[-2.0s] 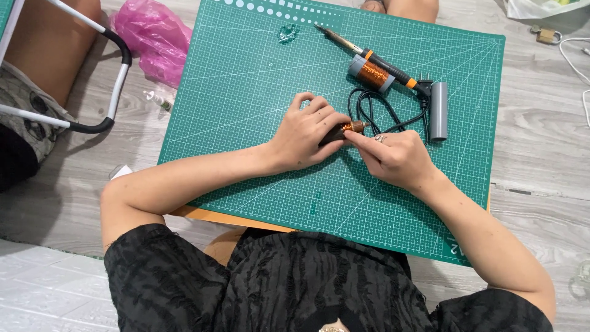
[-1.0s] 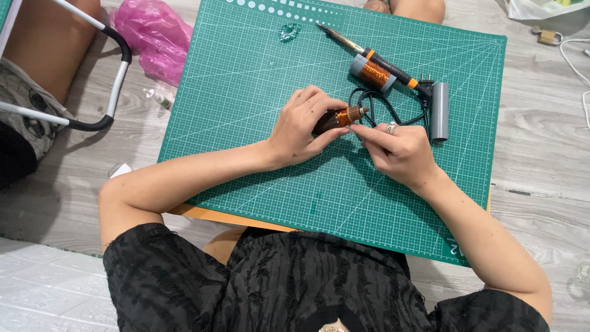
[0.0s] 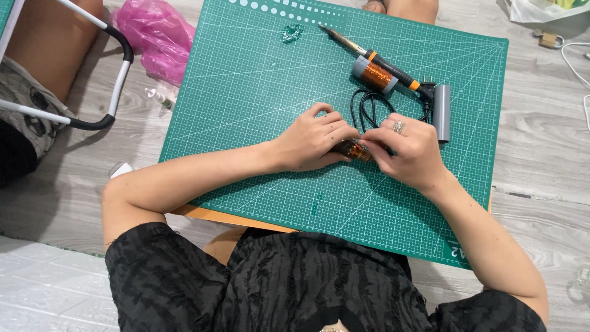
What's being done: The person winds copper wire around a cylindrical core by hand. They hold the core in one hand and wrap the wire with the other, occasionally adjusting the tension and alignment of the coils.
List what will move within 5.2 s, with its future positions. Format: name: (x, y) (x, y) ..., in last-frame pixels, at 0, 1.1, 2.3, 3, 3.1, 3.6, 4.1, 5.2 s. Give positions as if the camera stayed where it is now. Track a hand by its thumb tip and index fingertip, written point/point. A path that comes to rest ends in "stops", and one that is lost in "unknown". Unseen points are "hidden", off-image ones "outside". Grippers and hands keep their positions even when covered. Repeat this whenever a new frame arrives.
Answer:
brown cylindrical core with copper winding: (352, 148) (346, 138) (336, 119) (339, 117) (339, 117) (341, 118) (342, 125) (340, 127)
small loose bundle of copper wire: hidden hidden hidden (359, 126) (359, 126) (360, 122) (360, 139) (380, 153)
left hand: (353, 155)/(360, 135) (352, 140)/(357, 125) (349, 129)/(345, 109) (341, 116)/(353, 119) (342, 117)/(352, 120) (346, 119)/(352, 123) (348, 124)/(353, 130) (351, 131)/(350, 120)
right hand: (366, 134)/(367, 139) (362, 141)/(358, 141) (359, 130)/(352, 128) (359, 138)/(354, 131) (356, 138)/(353, 128) (357, 139)/(359, 113) (380, 125)/(358, 113) (368, 143)/(370, 147)

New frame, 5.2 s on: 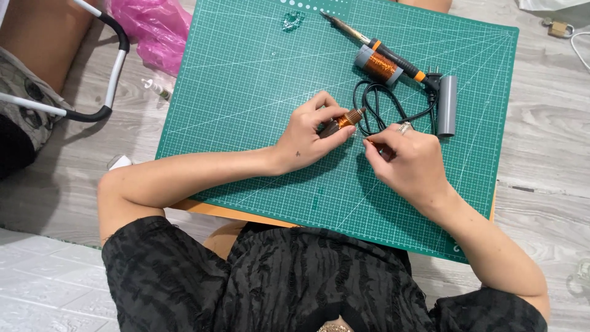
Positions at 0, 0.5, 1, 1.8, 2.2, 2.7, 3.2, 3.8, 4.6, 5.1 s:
brown cylindrical core with copper winding: (341, 123) (334, 108) (331, 95) (330, 94) (327, 93) (320, 84) (317, 83) (315, 79) (324, 91) (312, 72)
small loose bundle of copper wire: (383, 149) (377, 148) (371, 146) (399, 118) (413, 104) hidden hidden hidden hidden (396, 162)
left hand: (352, 126)/(351, 115) (343, 110)/(345, 103) (332, 93)/(344, 95) (330, 91)/(341, 92) (326, 87)/(337, 90) (319, 78)/(332, 81) (318, 81)/(330, 78) (315, 76)/(327, 72) (331, 95)/(339, 92) (317, 73)/(323, 68)
right hand: (370, 139)/(372, 143) (379, 113)/(374, 111) (369, 155)/(365, 106) (407, 100)/(406, 81) (417, 101)/(408, 89) (394, 139)/(369, 124) (394, 127)/(389, 115) (399, 123)/(387, 121) (428, 83)/(425, 75) (395, 155)/(399, 157)

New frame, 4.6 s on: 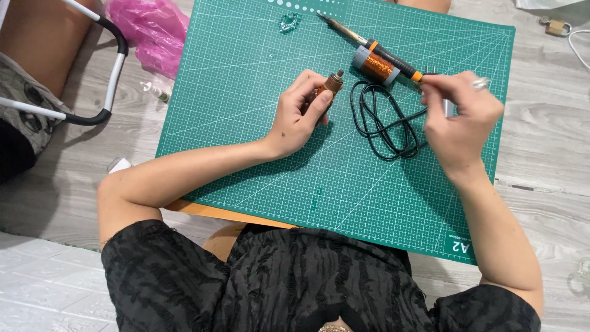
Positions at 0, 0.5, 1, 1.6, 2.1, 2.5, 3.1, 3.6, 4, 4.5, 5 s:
brown cylindrical core with copper winding: (323, 92) (310, 73) (310, 73) (313, 75) (314, 75) (315, 75) (315, 74) (321, 86) (337, 122) (340, 126) (342, 128)
small loose bundle of copper wire: hidden (395, 163) (412, 136) (436, 100) (449, 95) (461, 91) (443, 96) (425, 141) stops
left hand: (329, 96)/(337, 93) (316, 74)/(321, 69) (316, 73)/(322, 72) (318, 75)/(325, 75) (318, 75)/(325, 75) (321, 76)/(326, 75) (320, 76)/(327, 75) (330, 85)/(335, 77) (347, 129)/(352, 106) (350, 135)/(353, 112) (349, 136)/(354, 115)
right hand: (426, 83)/(423, 76) (394, 155)/(397, 157) (397, 137)/(397, 133) (436, 102)/(437, 97) (447, 96)/(451, 93) (465, 98)/(465, 91) (446, 95)/(451, 93) (422, 98)/(452, 66) (352, 145)/(350, 132) (358, 138)/(348, 132) (359, 138)/(349, 133)

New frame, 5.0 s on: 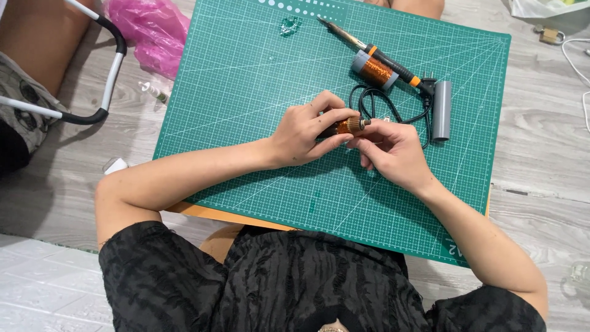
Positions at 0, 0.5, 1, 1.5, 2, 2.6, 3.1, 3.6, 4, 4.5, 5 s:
brown cylindrical core with copper winding: (342, 127) (342, 126) (345, 140) (348, 146) (349, 150) (348, 142) (345, 142) (345, 135) (343, 124) (341, 119) (357, 151)
left hand: (350, 135)/(354, 114) (349, 135)/(354, 113) (350, 149)/(357, 126) (353, 153)/(361, 132) (351, 160)/(361, 136) (354, 150)/(350, 131) (348, 145)/(348, 132) (346, 137)/(353, 120) (343, 130)/(348, 107) (345, 125)/(349, 106) (355, 157)/(365, 140)
right hand: (358, 138)/(349, 132) (356, 138)/(349, 133) (364, 141)/(352, 143) (372, 137)/(361, 134) (367, 135)/(361, 133) (357, 147)/(359, 139) (358, 147)/(356, 135) (365, 137)/(355, 130) (363, 141)/(354, 138) (371, 130)/(356, 129) (372, 128)/(365, 127)

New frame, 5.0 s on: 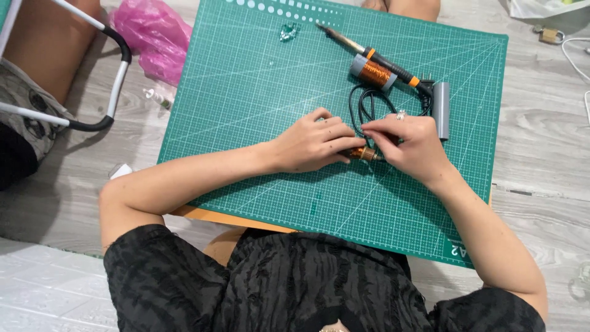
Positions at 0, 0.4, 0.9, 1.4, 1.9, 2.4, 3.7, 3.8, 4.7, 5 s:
brown cylindrical core with copper winding: (356, 152) (347, 135) (348, 127) (350, 130) (343, 116) (336, 116) (331, 108) (331, 109) stops
small loose bundle of copper wire: hidden hidden (377, 148) (370, 143) (360, 132) (359, 124) (354, 115) (355, 117) (356, 127) (351, 124)
left hand: (355, 158)/(364, 141) (353, 144)/(355, 121) (346, 134)/(353, 113) (346, 128)/(364, 123) (347, 117)/(353, 126) (345, 117)/(346, 130) (343, 113)/(346, 119) (345, 114)/(345, 120) (349, 129)/(346, 126) (348, 130)/(346, 123)
right hand: (371, 129)/(363, 128) (361, 137)/(363, 140) (361, 137)/(357, 136) (359, 137)/(358, 136) (361, 137)/(357, 133) (362, 132)/(356, 128) (360, 136)/(361, 114) (359, 136)/(359, 114) (358, 131)/(355, 126) (357, 129)/(353, 123)

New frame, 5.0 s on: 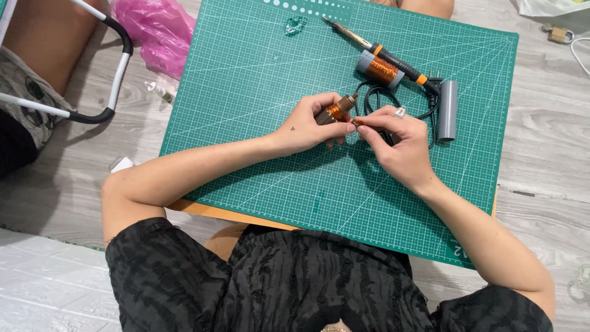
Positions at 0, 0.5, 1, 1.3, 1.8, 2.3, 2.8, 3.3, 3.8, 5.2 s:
small loose bundle of copper wire: (355, 123) (355, 129) (357, 140) (367, 133) (372, 128) (361, 128) (360, 131) (357, 132) (362, 126) (368, 136)
left hand: (351, 128)/(349, 121) (351, 129)/(348, 121) (350, 141)/(350, 130) (351, 140)/(350, 128) (346, 137)/(350, 124) (349, 137)/(348, 123) (349, 138)/(349, 124) (346, 125)/(347, 112) (350, 122)/(346, 112) (346, 125)/(346, 108)
right hand: (361, 127)/(357, 121) (358, 133)/(358, 133) (363, 133)/(367, 136) (375, 123)/(375, 128) (385, 120)/(378, 121) (355, 136)/(358, 129) (367, 126)/(366, 132) (365, 129)/(366, 137) (354, 134)/(356, 136) (357, 129)/(357, 130)

